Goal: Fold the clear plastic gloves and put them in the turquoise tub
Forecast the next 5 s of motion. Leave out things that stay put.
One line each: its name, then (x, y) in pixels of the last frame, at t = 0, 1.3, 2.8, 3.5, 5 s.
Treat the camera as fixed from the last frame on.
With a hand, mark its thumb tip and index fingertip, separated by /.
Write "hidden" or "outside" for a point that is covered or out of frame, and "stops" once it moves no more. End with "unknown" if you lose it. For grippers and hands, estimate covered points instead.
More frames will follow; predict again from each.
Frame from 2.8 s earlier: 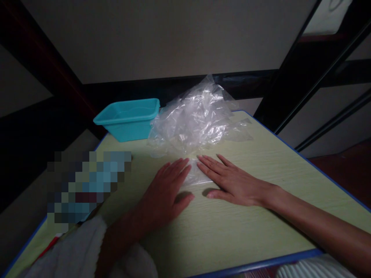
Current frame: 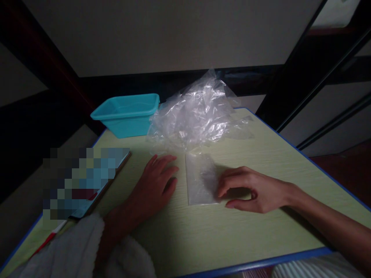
left hand: (173, 177)/(179, 173) (182, 184)/(193, 181) (190, 184)/(193, 184) (189, 181)/(193, 184) (189, 187)/(192, 189)
right hand: (224, 203)/(220, 203) (216, 202)/(211, 200) (216, 201)/(212, 195) (216, 199)/(203, 185) (215, 188)/(205, 181)

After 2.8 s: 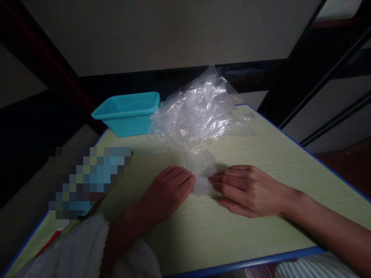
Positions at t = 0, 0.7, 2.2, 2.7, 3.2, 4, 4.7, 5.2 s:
left hand: (192, 182)/(195, 182) (191, 179)/(195, 182) (191, 185)/(194, 187) (188, 185)/(195, 190) (190, 180)/(188, 171) (189, 171)/(188, 158) (199, 186)/(198, 162) (201, 192)/(196, 164)
right hand: (218, 199)/(214, 193) (218, 197)/(205, 183) (217, 185)/(207, 179) (217, 188)/(214, 188) (212, 165)/(217, 171) (212, 171)/(207, 157) (201, 205)/(193, 165) unknown

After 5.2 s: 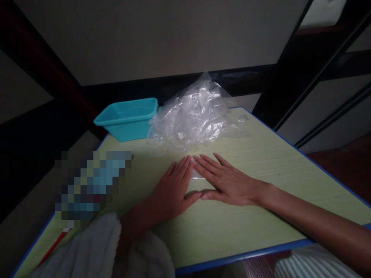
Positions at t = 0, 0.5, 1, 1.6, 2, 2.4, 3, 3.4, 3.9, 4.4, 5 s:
folded clear plastic glove: (196, 171) (201, 172) (199, 172) (203, 169) (203, 168) (201, 172) (202, 169) (204, 168) (199, 167) (199, 168) (201, 160)
left hand: (199, 192)/(194, 165) (197, 191)/(200, 165) (198, 194)/(200, 168) (197, 195)/(202, 171) (196, 197)/(205, 173) (197, 197)/(202, 167) (198, 199)/(199, 169) (198, 198)/(203, 177) (194, 187)/(198, 167) (195, 189)/(198, 169) (187, 165)/(189, 178)

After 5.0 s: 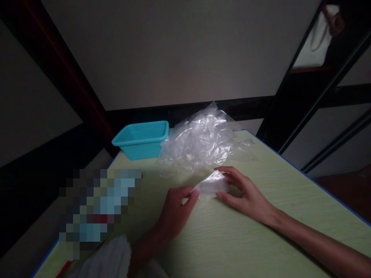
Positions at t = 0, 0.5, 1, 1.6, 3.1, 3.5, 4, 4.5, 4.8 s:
folded clear plastic glove: (211, 185) (205, 172) (204, 177) (203, 178) (213, 176) (210, 183) (209, 181) (209, 178) (208, 174)
turquoise plastic tub: (152, 153) (152, 153) (140, 138) (142, 140) (217, 170) (224, 176) (224, 176) (222, 174) (217, 169)
left hand: (197, 190)/(199, 204) (194, 175)/(196, 180) (142, 138)/(144, 138) (142, 138)/(146, 137) (200, 199)/(203, 187) (211, 204)/(210, 190) (210, 203)/(211, 190) (210, 203)/(208, 189) (202, 196)/(203, 186)
right hand: (218, 192)/(215, 173) (209, 171)/(214, 159) (208, 173)/(214, 162) (207, 175)/(212, 164) (225, 177)/(209, 159) (222, 178)/(205, 161) (225, 176)/(206, 159) (225, 176)/(213, 169) (227, 167)/(217, 167)

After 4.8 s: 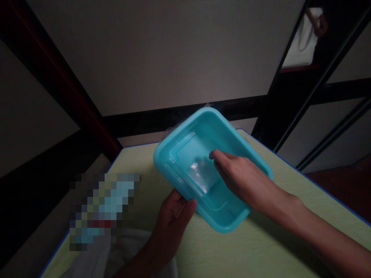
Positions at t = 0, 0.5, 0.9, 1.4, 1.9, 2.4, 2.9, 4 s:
folded clear plastic glove: (203, 175) (152, 150) (145, 152) (146, 153) hidden hidden hidden hidden
turquoise plastic tub: (211, 170) (133, 138) (126, 146) (127, 148) (130, 150) (132, 151) (134, 153) (136, 153)
clear plastic glove: hidden hidden hidden (184, 160) (199, 159) (231, 158) (213, 165) (226, 223)
left hand: (198, 196)/(199, 187) (142, 153)/(140, 156) (132, 155)/(132, 159) (131, 156)/(132, 159) (133, 157)/(135, 161) (133, 157)/(136, 161) (134, 157)/(136, 160) (238, 277)/(234, 221)
right hand: (221, 167)/(212, 167) (221, 162)/(213, 165) (201, 179)/(194, 173) (194, 182)/(190, 171) (224, 153)/(227, 158) (247, 134)/(259, 137) (225, 234)/(226, 236) (220, 186)/(214, 192)

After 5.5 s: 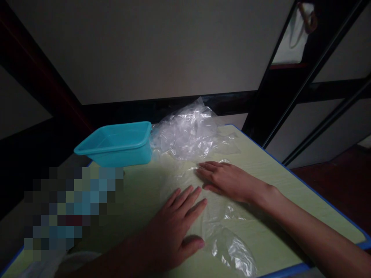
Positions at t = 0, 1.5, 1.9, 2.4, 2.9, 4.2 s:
clear plastic glove: (209, 212) (197, 215) (205, 225) (205, 216) (209, 219) (210, 219)
left hand: (198, 244)/(208, 205) (185, 184)/(179, 187) (184, 187)/(186, 183) (172, 186)/(182, 170) (206, 260)/(214, 215) (171, 180)/(170, 173)
right hand: (205, 186)/(198, 174) (212, 146)/(201, 161) (202, 202)/(188, 173) (219, 176)/(200, 155) (186, 224)/(168, 192) (197, 174)/(192, 162)

